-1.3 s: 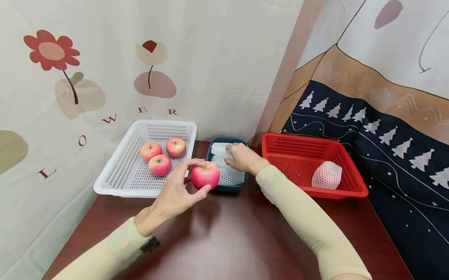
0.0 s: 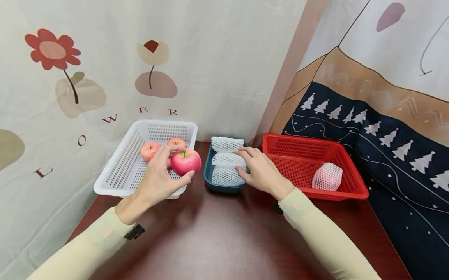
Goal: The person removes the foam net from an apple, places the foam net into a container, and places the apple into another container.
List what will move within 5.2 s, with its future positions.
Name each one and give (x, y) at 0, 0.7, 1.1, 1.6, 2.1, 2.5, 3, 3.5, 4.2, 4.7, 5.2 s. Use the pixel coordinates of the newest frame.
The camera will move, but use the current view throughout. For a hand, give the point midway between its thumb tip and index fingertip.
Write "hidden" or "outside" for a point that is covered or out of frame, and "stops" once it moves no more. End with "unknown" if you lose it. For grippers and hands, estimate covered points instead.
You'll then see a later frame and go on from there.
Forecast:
red apple: (186, 163) (176, 155) (172, 155) (174, 162) (175, 167) (174, 173) (173, 176) stops
left hand: (181, 162) (172, 154) (169, 155) (170, 164) (170, 171) (169, 176) (169, 181) (173, 174) (176, 164) (183, 165) (196, 168)
right hand: (229, 161) (239, 167) (248, 165) (257, 161) (265, 159) (270, 157) (278, 156) (278, 156) (282, 154) (286, 155) (293, 155)

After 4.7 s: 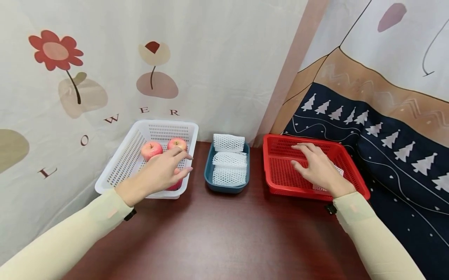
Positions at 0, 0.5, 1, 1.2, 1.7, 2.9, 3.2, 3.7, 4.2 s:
red apple: (328, 180) (328, 180) (328, 180) (328, 180) (328, 180) (328, 180) (326, 172) (324, 170) (318, 165)
white foam net: (328, 180) (328, 180) (328, 180) (328, 180) (328, 180) (328, 180) (326, 172) (323, 169) (317, 163)
left hand: (184, 165) (196, 168) (216, 168) (225, 169) (239, 170) (269, 171) stops
right hand: (287, 155) (294, 156) (306, 157) (310, 157) (316, 162) (315, 175) (315, 171) (313, 170) (305, 167)

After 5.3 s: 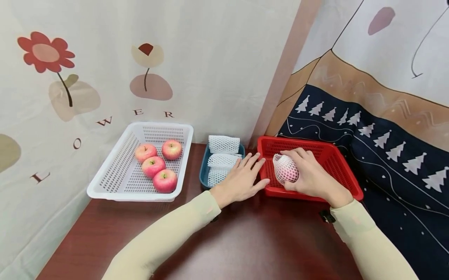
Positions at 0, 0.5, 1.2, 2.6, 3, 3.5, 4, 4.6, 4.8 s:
red apple: (287, 170) (275, 173) (256, 180) (236, 184) (232, 186) (227, 184) (224, 181) stops
white foam net: (286, 170) (273, 172) (255, 180) (238, 186) (234, 187) (230, 185) (230, 183) stops
left hand: (261, 171) (253, 168) (241, 174) (223, 182) (221, 184) (217, 183) (214, 181) stops
right hand: (277, 168) (265, 172) (245, 180) (229, 185) (226, 186) (224, 184) (224, 185) (226, 182) (227, 182)

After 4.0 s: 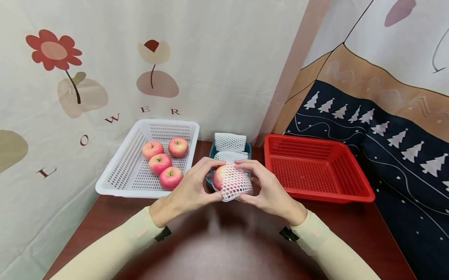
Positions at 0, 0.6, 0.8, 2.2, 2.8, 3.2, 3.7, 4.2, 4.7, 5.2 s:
red apple: (229, 180) (228, 178) (228, 177) (222, 177) (223, 177) (223, 178) (222, 179) (217, 176) (208, 175) (205, 173)
white foam net: (236, 182) (237, 180) (238, 180) (242, 180) (244, 182) (245, 183) (246, 183) (245, 180) (240, 167) (227, 164)
left hand: (219, 180) (219, 178) (219, 177) (219, 178) (218, 179) (218, 178) (217, 179) (212, 177) (203, 176) (199, 173)
right hand: (230, 184) (231, 181) (233, 181) (238, 178) (240, 179) (241, 180) (241, 180) (245, 178) (243, 162) (230, 159)

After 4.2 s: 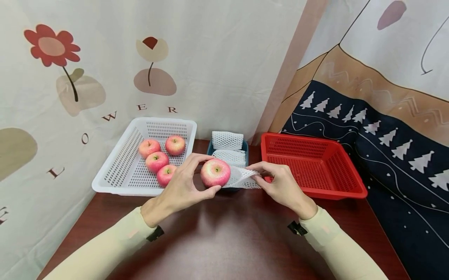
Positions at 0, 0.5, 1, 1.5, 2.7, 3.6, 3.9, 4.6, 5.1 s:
red apple: (215, 173) (207, 172) (203, 170) (196, 169) (185, 164) (158, 157) (150, 157) (138, 164) (136, 174)
white foam net: (243, 177) (238, 164) (225, 161) (224, 169) (227, 171) stops
left hand: (210, 174) (202, 173) (198, 170) (190, 169) (179, 162) (155, 156) (144, 154) (130, 165) (130, 173)
right hand: (243, 175) (241, 159) (227, 157) (216, 178) (227, 170) (252, 163) (261, 161) (279, 158) (282, 159)

